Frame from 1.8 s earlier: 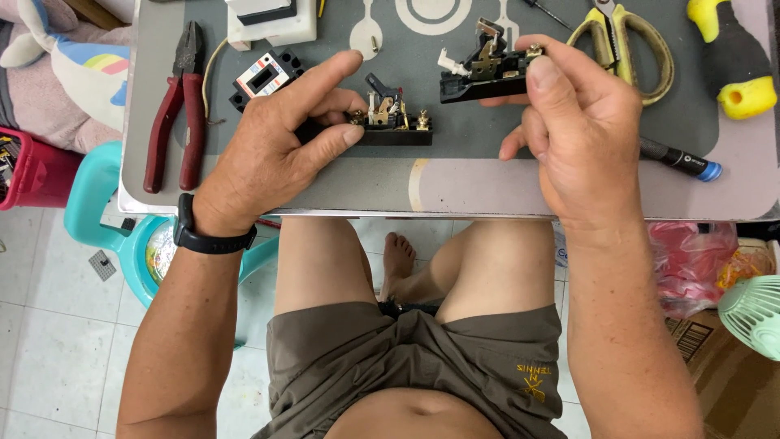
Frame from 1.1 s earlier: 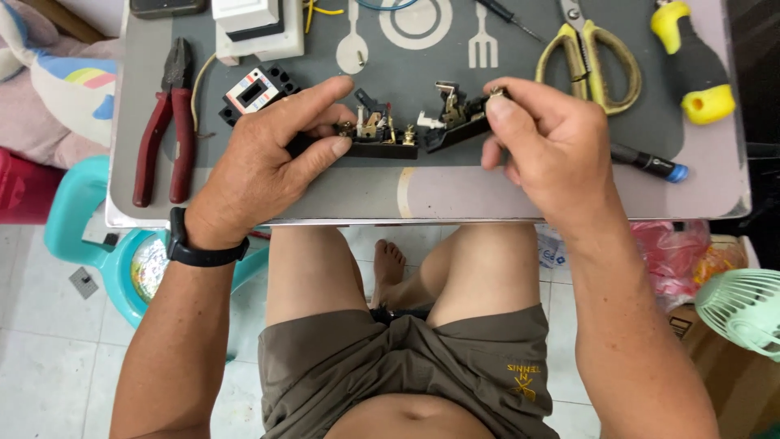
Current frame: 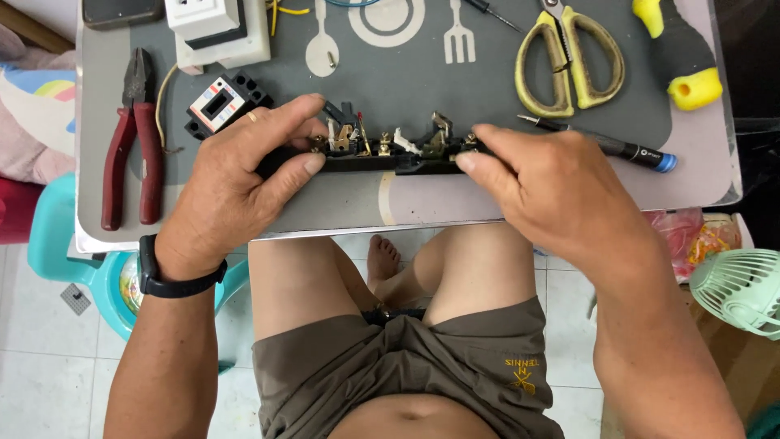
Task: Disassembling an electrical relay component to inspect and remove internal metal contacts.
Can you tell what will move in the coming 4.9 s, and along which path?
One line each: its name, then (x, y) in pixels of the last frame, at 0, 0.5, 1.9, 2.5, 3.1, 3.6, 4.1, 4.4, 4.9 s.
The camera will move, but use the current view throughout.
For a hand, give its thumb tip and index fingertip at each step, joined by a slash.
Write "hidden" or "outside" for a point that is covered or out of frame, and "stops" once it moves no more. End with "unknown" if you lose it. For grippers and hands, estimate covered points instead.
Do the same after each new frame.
left hand: (316, 158)/(316, 102) (312, 156)/(312, 94) (312, 160)/(312, 100) (318, 165)/(314, 102) (318, 174)/(304, 111) (459, 205)/(447, 128) (458, 172)/(456, 158) (462, 177)/(451, 158) (356, 196)/(341, 111)
right hand: (472, 159)/(512, 176) (430, 155)/(436, 135) (472, 157)/(456, 141) (471, 157)/(461, 140) (470, 158)/(471, 139) (472, 157)/(472, 130) (477, 163)/(469, 132) (471, 162)/(474, 134) (470, 155)/(466, 131)

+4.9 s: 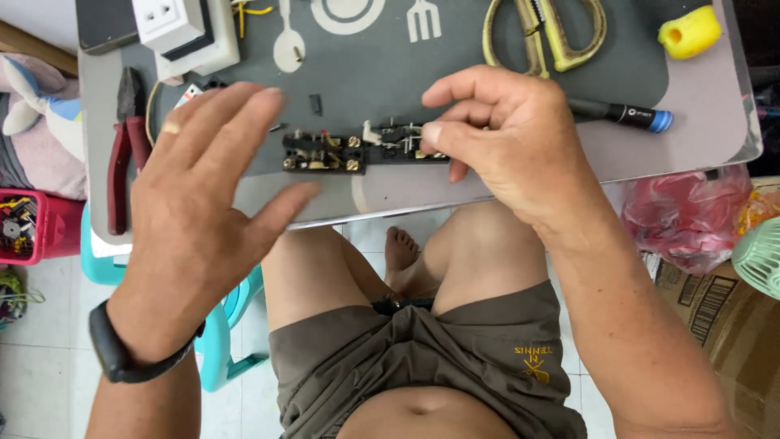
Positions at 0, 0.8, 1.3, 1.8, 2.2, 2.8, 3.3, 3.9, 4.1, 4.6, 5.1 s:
black relay base with red-tipped pin: (323, 152) (323, 152) (323, 152) (323, 152) (323, 152) (317, 150) (317, 147) (323, 152) (321, 153) (309, 152) (305, 153)
black relay base with white lever: (406, 141) (411, 136) (410, 140) (415, 137) (406, 140) (414, 138) (422, 132) stops
small metal contact strip: hidden hidden hidden (495, 148) hidden hidden hidden hidden hidden hidden (512, 141)
left hand: (314, 182)/(272, 97) (410, 146)/(404, 142) (425, 151)/(428, 136) (408, 158)/(415, 140) (265, 184)/(242, 106) (296, 170)/(257, 95) (295, 169)/(258, 95) (302, 178)/(273, 108) (304, 177)/(269, 109) (298, 176)/(253, 107) (298, 174)/(247, 108)
right hand: (429, 131)/(423, 106) (431, 133)/(429, 98) (430, 135)/(432, 125) (430, 153)/(429, 127) (442, 164)/(445, 104) (447, 161)/(452, 118) (454, 156)/(461, 117) (449, 148)/(458, 121) (452, 148)/(459, 115) (453, 159)/(456, 111) (454, 159)/(457, 111)

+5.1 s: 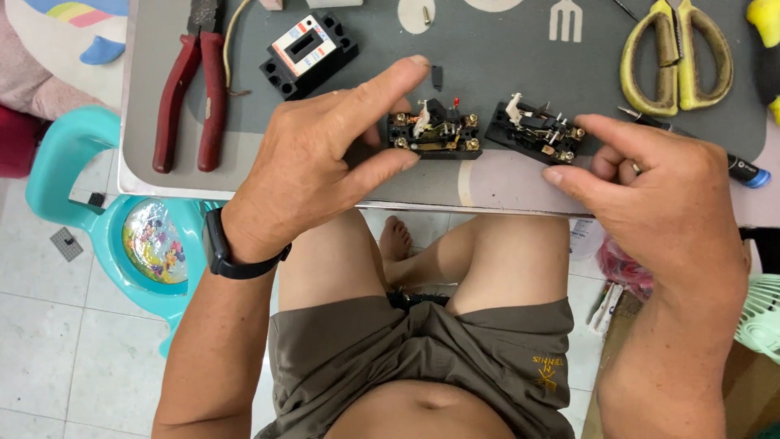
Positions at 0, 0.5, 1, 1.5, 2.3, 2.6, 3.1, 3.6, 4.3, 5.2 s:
black relay base with red-tipped pin: (435, 132) (440, 134) (440, 134) (449, 129) (445, 188) (439, 196) (416, 164) (417, 132) stops
small metal contact strip: (636, 168) (635, 168) (633, 169) (632, 166) hidden hidden (662, 170) hidden hidden (537, 310)
left hand: (411, 151)/(413, 68) (398, 164)/(425, 64) (395, 159)/(431, 55) (403, 158)/(412, 44) (386, 221)/(404, 91) (382, 228)/(402, 105) (369, 183)/(389, 84) (387, 164)/(397, 96) (568, 311)/(584, 323) (539, 332)/(550, 306)
right hand: (562, 171)/(580, 125) (560, 174)/(576, 136) (559, 170)/(576, 134) (561, 172)/(576, 131) (557, 171)/(573, 124) (556, 170)/(574, 123) (589, 161)/(630, 78) (750, 203)/(631, 185) (698, 268)/(535, 240) (539, 310)/(534, 308)

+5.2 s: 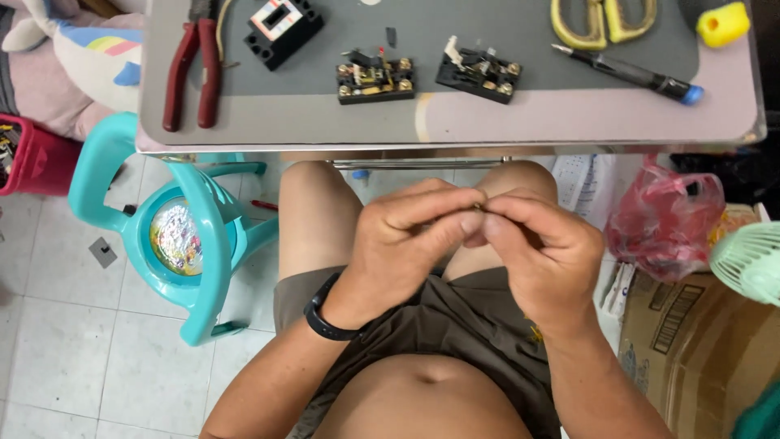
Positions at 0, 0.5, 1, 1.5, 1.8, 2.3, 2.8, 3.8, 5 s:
small metal contact strip: (478, 209) (456, 206) (434, 204) (412, 201) (431, 211) (447, 213) (445, 171) (490, 112) (533, 79)
left hand: (476, 220)/(484, 198) (433, 190)/(439, 179) (406, 221)/(403, 200) (403, 218)/(406, 187) (424, 220)/(429, 200) (442, 222)/(447, 209) (439, 176)/(441, 176) (479, 106)/(488, 111) (480, 79)/(498, 66)
right hand: (484, 214)/(480, 213) (464, 192)/(456, 194) (432, 225)/(428, 220) (416, 199)/(419, 195) (434, 208)/(440, 202) (452, 209)/(459, 211) (502, 144)/(512, 135) (495, 109)/(501, 106) (545, 73)/(547, 79)

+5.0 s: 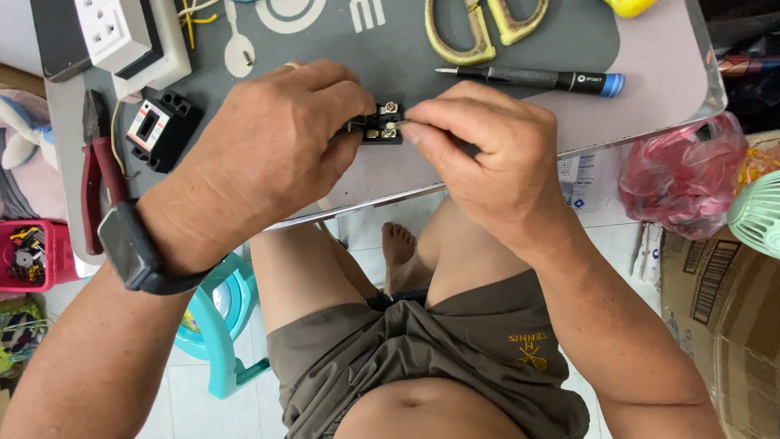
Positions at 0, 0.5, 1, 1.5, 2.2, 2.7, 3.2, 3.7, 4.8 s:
black relay base with white lever: (372, 124) (362, 129) (374, 124) (354, 126) (353, 124) (346, 131) (352, 135) (346, 138) (334, 145)
small metal contact strip: (396, 124) (393, 125) (416, 109) (375, 163) (372, 160) (369, 152) (372, 124) (358, 126) (301, 72)
left hand: (350, 132)/(366, 112) (344, 135)/(362, 114) (333, 124)/(384, 81) (344, 129)/(354, 103) (332, 124)/(349, 101) (319, 125)/(354, 107) (340, 133)/(358, 117) (334, 143)/(357, 122) (309, 83)/(323, 66)
right hand: (408, 114)/(411, 121) (407, 114)/(411, 124) (435, 102)/(432, 107) (381, 153)/(386, 159) (377, 154)/(381, 155) (381, 145)/(380, 144) (386, 118)/(386, 117) (374, 111)/(372, 119) (364, 106)/(344, 62)

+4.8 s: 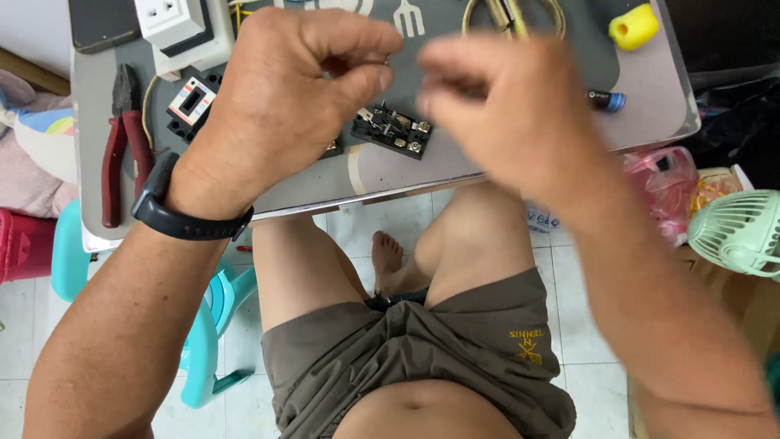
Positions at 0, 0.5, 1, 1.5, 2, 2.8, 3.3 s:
small metal contact strip: (383, 59) (388, 101) (391, 109) (390, 113) (384, 115) hidden hidden
left hand: (387, 69)/(404, 55) (382, 88)/(388, 79) (382, 110)/(386, 98) (377, 104)/(393, 112) (358, 103)/(387, 123) (377, 119)/(367, 104) (379, 112)/(364, 116)
right hand: (425, 96)/(414, 57) (410, 124)/(408, 121) (404, 112)/(400, 107) (396, 115)/(397, 109) (390, 117)/(393, 114) stops

